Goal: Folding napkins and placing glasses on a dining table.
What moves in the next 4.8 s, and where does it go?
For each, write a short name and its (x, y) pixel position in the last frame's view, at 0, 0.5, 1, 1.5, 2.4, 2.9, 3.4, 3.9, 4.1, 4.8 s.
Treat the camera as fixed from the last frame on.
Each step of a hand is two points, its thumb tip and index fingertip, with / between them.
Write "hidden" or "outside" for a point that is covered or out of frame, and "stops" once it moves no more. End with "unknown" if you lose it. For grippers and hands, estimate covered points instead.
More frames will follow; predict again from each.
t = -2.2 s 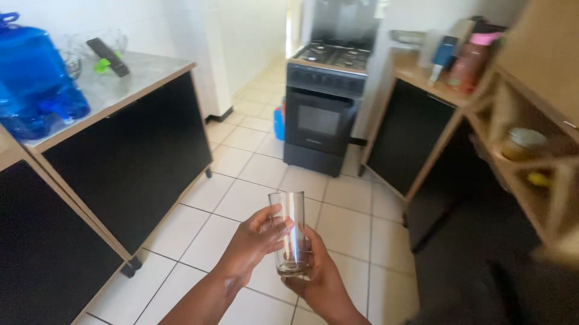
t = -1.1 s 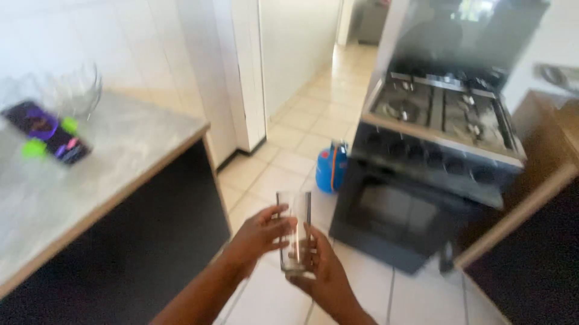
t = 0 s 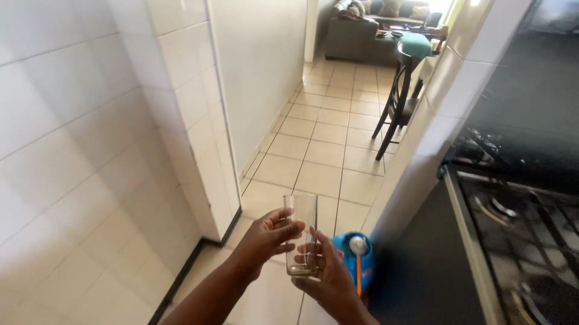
clear drinking glass: (301, 236) (300, 141) (307, 99) (329, 76) (355, 51) (377, 45) (396, 40) (426, 43) (438, 46) (482, 65)
left hand: (301, 225)/(291, 215) (298, 127)/(292, 133) (305, 84)/(304, 93) (328, 65)/(328, 73) (356, 43)/(357, 50) (376, 37)/(378, 44) (397, 31)/(399, 38) (427, 33)/(431, 41) (440, 37)/(445, 44) (479, 57)/(489, 63)
right hand: (293, 277)/(310, 228) (296, 163)/(306, 138) (301, 112)/(313, 98) (321, 83)/(334, 76) (348, 52)/(360, 51) (369, 45)/(381, 45) (389, 40)/(400, 40) (416, 43)/(429, 42) (427, 46)/(442, 45) (468, 66)/(485, 65)

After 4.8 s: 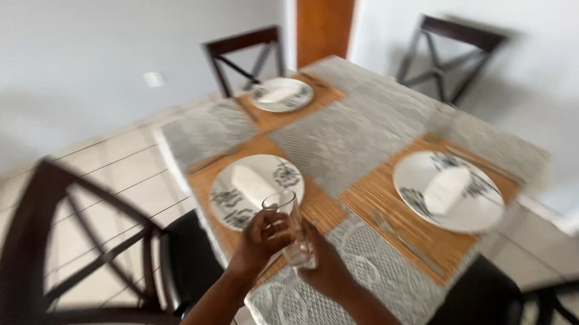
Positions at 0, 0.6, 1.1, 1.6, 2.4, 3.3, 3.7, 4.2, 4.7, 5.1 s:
clear drinking glass: (289, 227) (336, 204) (340, 208) (336, 203) hidden hidden hidden hidden hidden hidden
left hand: (290, 237)/(281, 213) (335, 220)/(335, 189) (340, 225)/(342, 193) (333, 240)/(322, 220) outside outside outside outside outside outside
right hand: (297, 268)/(303, 217) (336, 274)/(353, 239) (331, 266)/(348, 234) (364, 288)/(388, 253) outside outside outside outside outside outside

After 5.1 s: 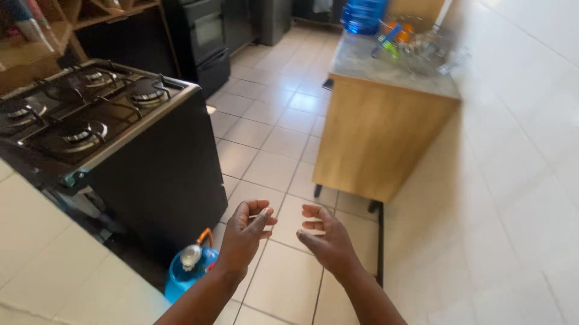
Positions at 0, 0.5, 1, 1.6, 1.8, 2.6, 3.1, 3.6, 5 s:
left hand: (268, 208)/(270, 203) (245, 114)/(246, 115) (252, 67)/(252, 69) (248, 32)/(248, 35) (244, 23)/(245, 25) outside outside outside outside
right hand: (299, 232)/(304, 208) (278, 132)/(282, 120) (269, 78)/(271, 70) (263, 45)/(263, 41) (261, 33)/(262, 29) (266, 4)/(266, 1) outside outside outside

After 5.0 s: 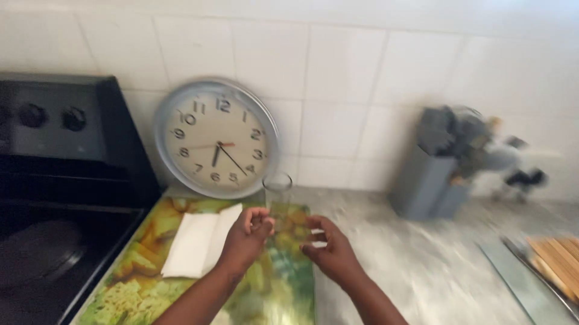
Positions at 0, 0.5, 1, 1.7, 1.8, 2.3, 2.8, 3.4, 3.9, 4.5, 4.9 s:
clear drinking glass: (278, 198) (271, 202) (261, 211) outside hidden hidden hidden hidden hidden hidden hidden
left hand: (271, 222)/(268, 213) (281, 214)/(253, 198) (276, 220)/(251, 211) outside unknown
right hand: (303, 247)/(307, 220) (271, 237)/(280, 202) (263, 243)/(268, 207) outside unknown

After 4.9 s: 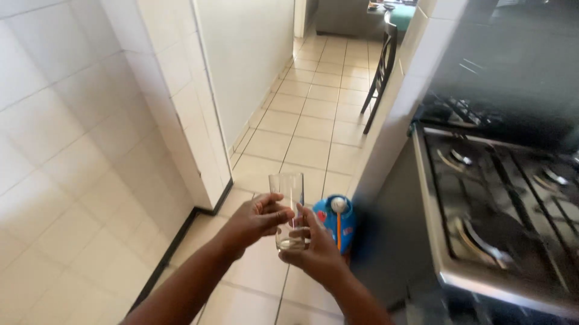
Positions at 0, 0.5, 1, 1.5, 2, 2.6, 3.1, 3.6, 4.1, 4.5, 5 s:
clear drinking glass: (289, 211) (285, 119) (288, 82) (307, 61) (322, 36) (334, 19) (351, 11) (365, 9) (383, 9) (405, 8) (434, 9)
left hand: (289, 214)/(282, 202) (285, 115)/(278, 117) (286, 77)/(285, 80) (306, 56)/(306, 60) (321, 31)/(321, 36) (332, 15)/(335, 21) (350, 9)/(352, 13) (364, 6)/(366, 11) (382, 5)/(384, 11) (405, 5)/(406, 10) (433, 7)/(435, 12)
right hand: (280, 255)/(295, 205) (281, 142)/(292, 117) (282, 98)/(294, 83) (299, 68)/(311, 61) (315, 43)/(326, 38) (325, 22)/(339, 22) (343, 13)/(354, 12) (358, 12)/(368, 11) (375, 11)/(386, 11) (397, 10)/(408, 10) (425, 11)/(437, 10)

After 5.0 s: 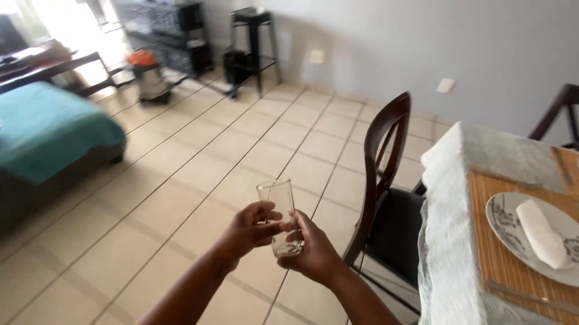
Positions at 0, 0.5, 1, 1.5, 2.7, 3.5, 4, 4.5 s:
clear drinking glass: (280, 218) (315, 129) (353, 89) (404, 80) (555, 113) outside outside outside
left hand: (280, 224)/(270, 208) (314, 127)/(313, 125) (354, 84)/(352, 88) (401, 77)/(405, 81) (553, 108)/(560, 123) outside outside outside
right hand: (279, 262)/(291, 210) (305, 154)/(324, 127) (342, 106)/(361, 91) (386, 91)/(410, 82) (522, 107)/(559, 114) outside outside outside

